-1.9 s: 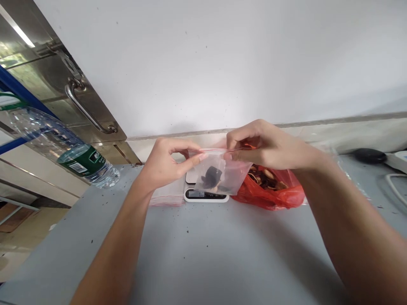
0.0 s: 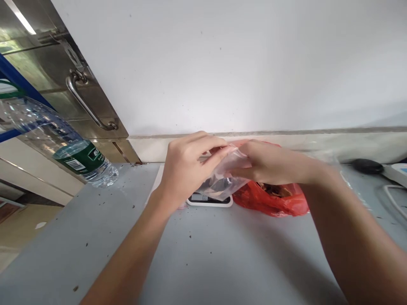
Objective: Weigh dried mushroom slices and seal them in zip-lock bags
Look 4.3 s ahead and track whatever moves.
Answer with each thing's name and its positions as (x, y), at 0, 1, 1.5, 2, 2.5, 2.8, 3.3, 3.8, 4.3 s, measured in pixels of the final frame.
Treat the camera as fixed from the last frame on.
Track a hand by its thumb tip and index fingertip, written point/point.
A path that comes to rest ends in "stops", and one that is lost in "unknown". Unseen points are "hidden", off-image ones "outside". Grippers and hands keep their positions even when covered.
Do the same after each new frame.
clear zip-lock bag with mushroom slices: (223, 176) (333, 183) (338, 188) (338, 196) stops
handful of dried mushroom slices: hidden hidden hidden hidden hidden hidden hidden (272, 163) (249, 143)
left hand: (229, 145)/(231, 153) (291, 191)/(286, 191) (277, 183)/(272, 192) (252, 180)/(248, 194) (246, 173)/(238, 188) (242, 171)/(238, 183) (240, 173)/(238, 180) (224, 173)/(223, 177) (200, 174)/(199, 166)

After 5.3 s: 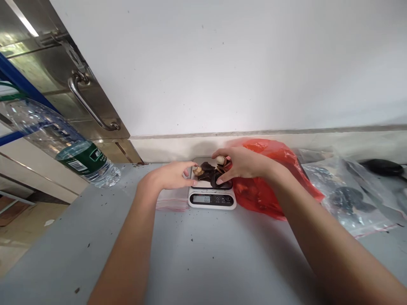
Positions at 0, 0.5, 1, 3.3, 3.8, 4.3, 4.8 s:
left hand: (200, 182)/(198, 170) (200, 180)/(200, 167) (200, 179)/(200, 166) (207, 160)/(196, 169) (278, 165)/(276, 163) (196, 171)/(191, 172) (186, 181)/(179, 178)
right hand: (218, 182)/(210, 160) (218, 172)/(212, 158) (219, 170)/(217, 158) (266, 169)/(255, 162) (292, 161)/(282, 152) (238, 188)/(234, 181) unknown

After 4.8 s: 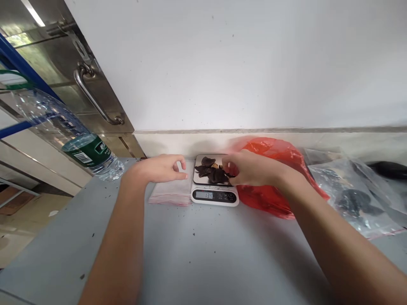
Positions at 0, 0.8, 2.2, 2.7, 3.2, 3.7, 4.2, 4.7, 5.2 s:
dark round mushroom slice: hidden hidden (227, 162) (230, 162) (263, 157) hidden hidden hidden hidden
left hand: (190, 176)/(182, 174) (199, 180)/(192, 176) (184, 197)/(183, 180) (182, 199)/(185, 182) (175, 198)/(180, 184) (165, 191)/(177, 186) (163, 188)/(175, 180) (161, 188)/(174, 181) (164, 183)/(174, 177)

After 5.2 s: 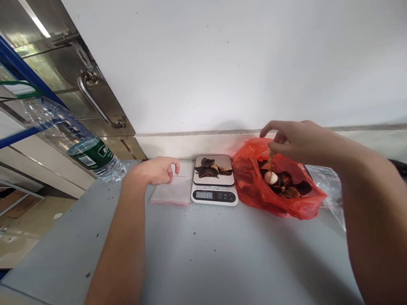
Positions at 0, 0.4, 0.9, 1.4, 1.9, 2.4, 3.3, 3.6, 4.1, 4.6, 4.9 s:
clear zip-lock bag: (172, 180) (173, 178) (184, 169) (187, 165) (181, 174) (183, 175) (176, 174) (179, 176) (185, 175) (186, 168) (189, 168)
handful of dried mushroom slices: (212, 169) (212, 169) (212, 169) (212, 169) (212, 169) (212, 169) (210, 167) (214, 166) (212, 163) (178, 180) (192, 183)
left hand: (165, 183)/(174, 178) (170, 178)/(174, 170) (191, 156)/(187, 148) (205, 178)/(200, 144) (197, 183)/(190, 164) (203, 188)/(196, 157) (196, 176)/(187, 157) (199, 181)/(192, 162) (213, 182)/(208, 167) (206, 168)/(201, 152) (207, 153)/(209, 146)
right hand: (270, 146)/(256, 141) (238, 151)/(230, 151) (203, 161)/(206, 163) (203, 158)/(202, 149) (232, 178)/(228, 181) (200, 166)/(197, 163) (210, 173)/(202, 172) (214, 172)/(205, 165) (207, 173)/(197, 163) (208, 150)/(200, 142) (205, 155)/(210, 155)

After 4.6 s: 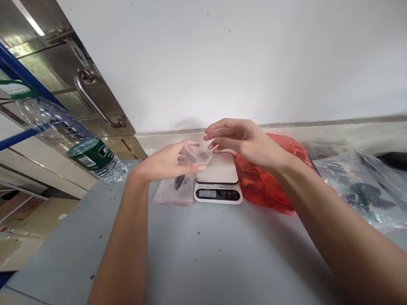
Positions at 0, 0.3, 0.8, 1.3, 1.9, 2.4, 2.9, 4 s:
clear zip-lock bag: (188, 167) (192, 167) (217, 160) (223, 155) (227, 163) (227, 164) (230, 166) (240, 164)
handful of dried mushroom slices: (181, 180) (195, 183) (217, 178) (223, 170) (227, 176) (230, 178) (233, 182) (231, 182)
left hand: (210, 167)/(203, 149) (210, 151)/(211, 143) (212, 139)/(208, 148) (212, 136)/(211, 140) (218, 140)/(223, 149) (217, 142)/(218, 155) (217, 142)/(215, 158) (248, 128)/(244, 132)
right hand: (210, 147)/(202, 140) (208, 153)/(213, 152) (229, 142)/(227, 132) (240, 145)/(268, 148) (226, 143)/(237, 153) (229, 145)/(237, 155) (233, 149)/(248, 157) (245, 166)/(249, 172)

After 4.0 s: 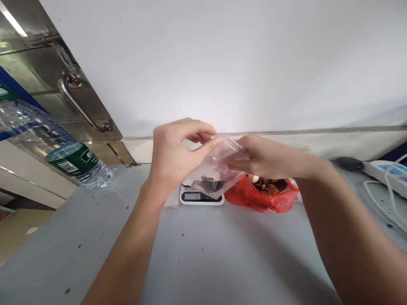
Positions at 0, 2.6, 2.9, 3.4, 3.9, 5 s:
clear zip-lock bag: (218, 168) (311, 177) stops
handful of dried mushroom slices: (209, 184) (308, 159) stops
handful of dried mushroom slices: hidden hidden (249, 160) (258, 151) (259, 151) (198, 172)
left hand: (221, 137)/(219, 140) (234, 174)/(232, 181) (233, 174)/(231, 181) (218, 172)/(217, 177) (213, 174)/(212, 180) (173, 175)/(173, 168)
right hand: (222, 170)/(225, 175) (255, 169)/(243, 171) (258, 167)/(242, 163) (253, 162)/(245, 164) (250, 161)/(246, 164) (201, 174)/(194, 179)

